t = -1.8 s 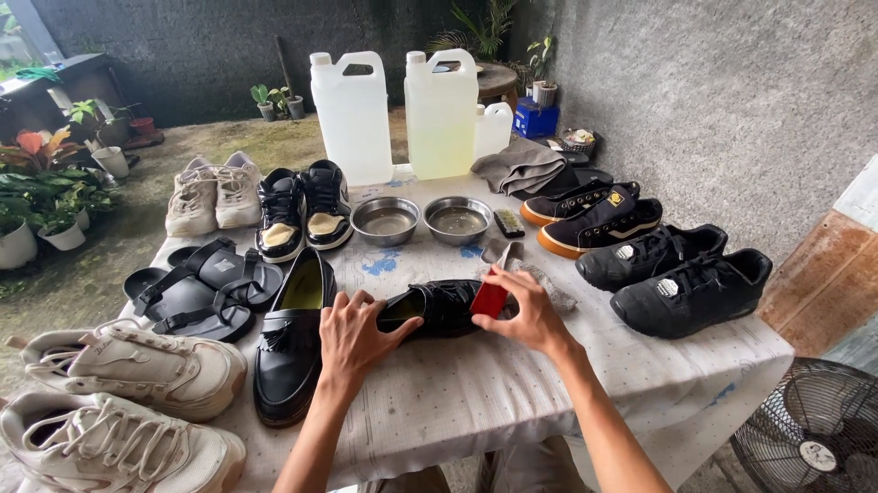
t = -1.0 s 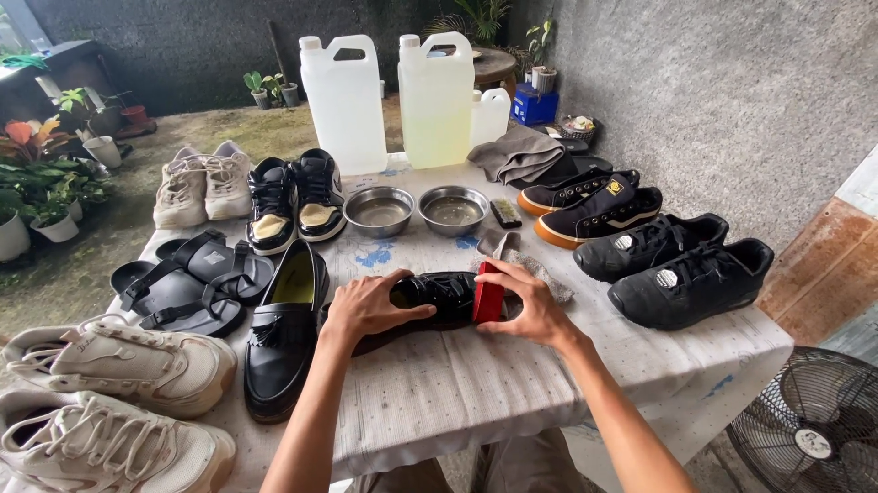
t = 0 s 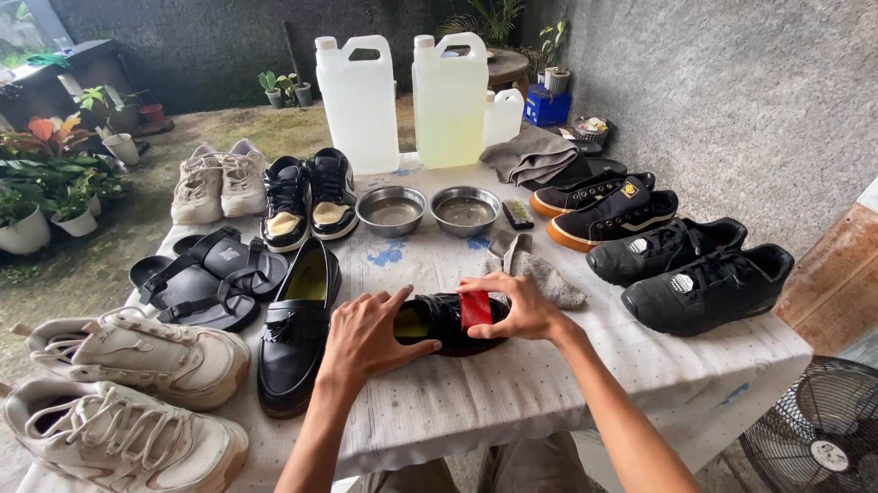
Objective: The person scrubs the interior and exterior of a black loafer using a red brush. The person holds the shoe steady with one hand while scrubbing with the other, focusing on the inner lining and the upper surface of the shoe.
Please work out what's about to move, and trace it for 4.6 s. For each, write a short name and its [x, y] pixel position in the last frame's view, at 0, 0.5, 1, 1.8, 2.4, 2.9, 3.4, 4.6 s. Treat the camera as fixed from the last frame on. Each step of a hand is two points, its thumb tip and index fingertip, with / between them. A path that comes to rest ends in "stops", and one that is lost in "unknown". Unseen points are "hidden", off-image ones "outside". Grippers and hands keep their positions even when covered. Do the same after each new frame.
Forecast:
red shoe brush: [475, 308] [481, 289] [448, 295] [491, 295] [435, 291] [433, 291] [437, 293] [454, 309]
left hand: [442, 347]/[407, 294] [423, 360]/[385, 310] [425, 346]/[383, 313] [424, 345]/[382, 315] [425, 345]/[383, 316] [425, 345]/[384, 315] [427, 343]/[381, 320] [401, 354]/[390, 299]
right hand: [466, 335]/[460, 293] [473, 313]/[470, 273] [445, 325]/[433, 281] [481, 322]/[475, 282] [431, 315]/[422, 273] [425, 314]/[419, 275] [434, 314]/[421, 280] [455, 339]/[438, 291]

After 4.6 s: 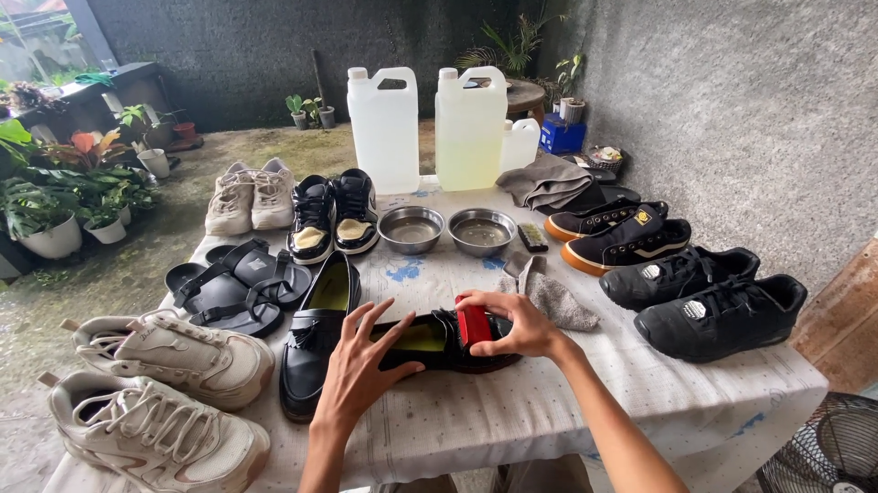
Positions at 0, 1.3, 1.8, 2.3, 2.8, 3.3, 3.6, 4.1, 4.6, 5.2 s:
red shoe brush: [473, 325] [500, 336] [511, 322] [500, 337] [481, 320] [449, 310] [463, 310] [437, 308] [467, 301] [437, 332]
left hand: [420, 366]/[413, 312] [428, 388]/[432, 314] [417, 366]/[430, 305] [458, 390]/[444, 311] [457, 383]/[439, 310] [459, 377]/[422, 319] [461, 380]/[434, 310] [461, 379]/[427, 320] [462, 383]/[424, 311] [463, 385]/[413, 312]
right hand: [474, 353]/[458, 306] [493, 367]/[487, 320] [494, 348]/[505, 303] [476, 349]/[508, 310] [455, 324]/[490, 292] [423, 317]/[460, 285] [443, 318]/[468, 287] [418, 323]/[442, 287] [449, 311]/[475, 281] [436, 359]/[422, 315]

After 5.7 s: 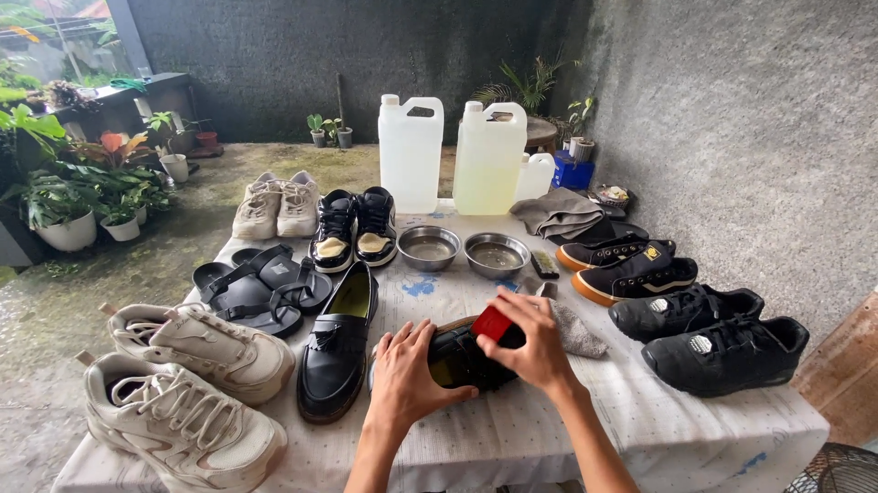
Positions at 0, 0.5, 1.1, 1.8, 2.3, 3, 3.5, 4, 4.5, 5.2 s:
red shoe brush: [492, 323] [488, 315] [474, 346] [532, 342] [510, 342] [533, 347] [538, 347] [520, 335] [500, 319] [542, 321]
left hand: [478, 394]/[434, 325] [478, 389]/[432, 323] [476, 382]/[435, 322] [481, 379]/[434, 319] [481, 378]/[434, 321] [482, 377]/[434, 320] [481, 375]/[436, 321] [481, 380]/[439, 321] [479, 383]/[459, 319] [478, 375]/[455, 318]
right hand: [479, 341]/[488, 302] [475, 336]/[481, 298] [460, 361]/[480, 319] [505, 342]/[544, 332] [485, 344]/[522, 328] [510, 347]/[544, 335] [516, 343]/[547, 334] [501, 332]/[532, 319] [483, 325]/[507, 301] [525, 318]/[541, 330]

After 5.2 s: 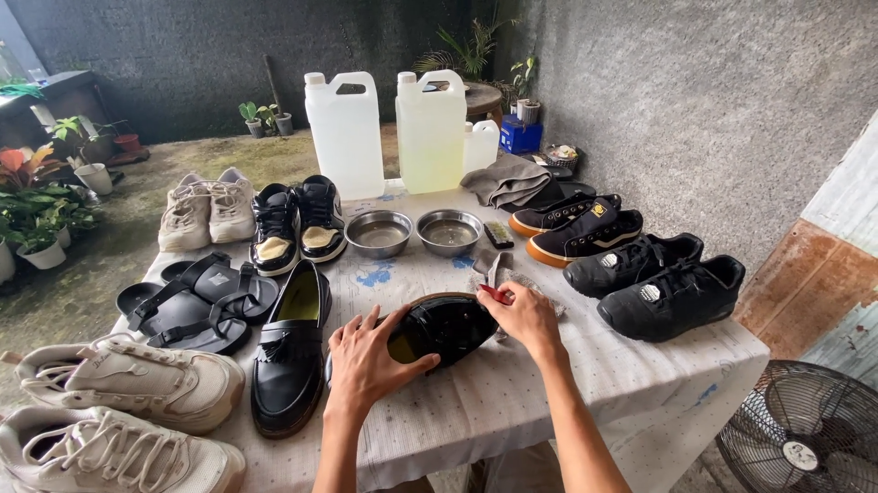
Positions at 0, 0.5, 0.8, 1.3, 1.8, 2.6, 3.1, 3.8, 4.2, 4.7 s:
red shoe brush: [497, 293] [501, 306] [508, 307] [446, 322] [475, 308] [501, 310] [481, 325] [495, 311] [479, 320] [488, 304]
left hand: [437, 359]/[408, 304] [441, 353]/[408, 305] [441, 355]/[408, 305] [438, 355]/[409, 302] [439, 358]/[408, 301] [439, 355]/[408, 301] [437, 346]/[406, 297] [436, 328]/[404, 305] [412, 355]/[399, 294] [407, 351]/[376, 297]
right hand: [479, 293]/[497, 302] [482, 324]/[497, 291] [485, 317]/[509, 291] [427, 335]/[447, 301] [452, 316]/[481, 289] [480, 314]/[507, 294] [459, 335]/[486, 306] [474, 321]/[494, 295] [472, 350]/[464, 308] [481, 331]/[480, 291]

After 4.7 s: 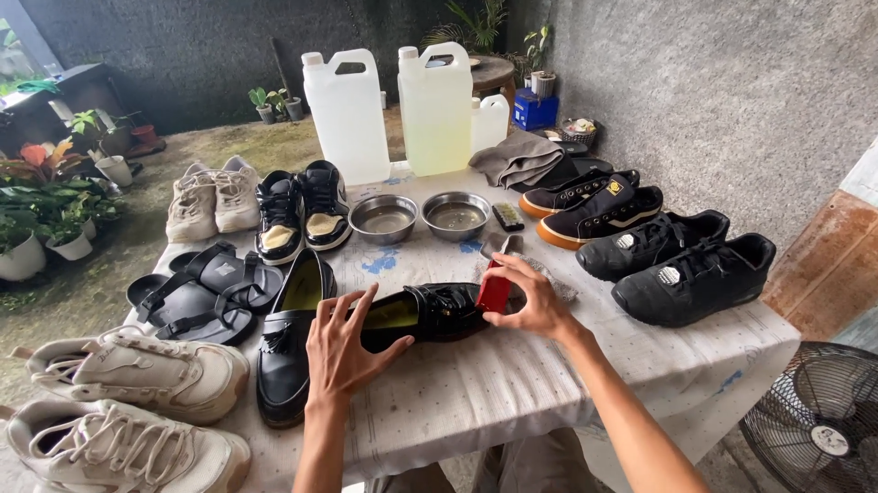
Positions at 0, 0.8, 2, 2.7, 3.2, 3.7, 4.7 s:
black tassel loafer with green lining: [427, 314] [421, 316] [413, 316] [412, 316] stops
red shoe brush: [492, 292] [498, 303] [477, 273] [447, 272] [446, 271] [458, 272] [480, 284]
left hand: [408, 341]/[376, 287] [408, 338]/[375, 287] [407, 340]/[372, 288] [403, 335]/[377, 293] [395, 334]/[361, 294] [394, 332]/[356, 307] [418, 339]/[418, 300]
right hand: [485, 319]/[485, 278] [498, 343]/[483, 289] [459, 280]/[479, 276] [435, 275]/[452, 272] [431, 285]/[447, 274] [443, 280]/[462, 272] [460, 297]/[476, 268]

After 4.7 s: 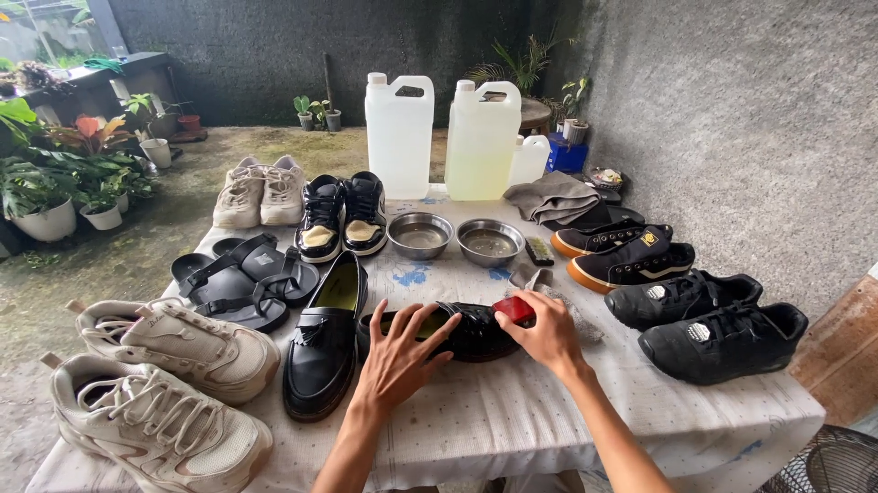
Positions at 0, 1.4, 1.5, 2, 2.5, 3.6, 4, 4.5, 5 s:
black tassel loafer with green lining: [443, 333] [444, 333] [445, 334] [445, 335] [451, 322] [441, 308] [439, 309] [444, 309] [447, 311]
red shoe brush: [514, 310] [480, 318] [481, 321] [488, 323] [494, 316] [466, 295] [466, 293] [471, 291] [477, 296]
left hand: [450, 353]/[458, 315] [449, 338]/[451, 296] [442, 325]/[460, 289] [471, 320]/[471, 306] [460, 299]/[476, 290] [441, 303]/[445, 304] [440, 306]/[442, 307] [447, 302]/[447, 302] [447, 309]/[445, 305]
right hand: [495, 318]/[511, 293] [466, 337]/[474, 297] [467, 342]/[472, 304] [481, 354]/[479, 302] [494, 350]/[484, 291] [472, 327]/[456, 281] [467, 325]/[456, 285] [469, 315]/[462, 281] [473, 324]/[469, 283]

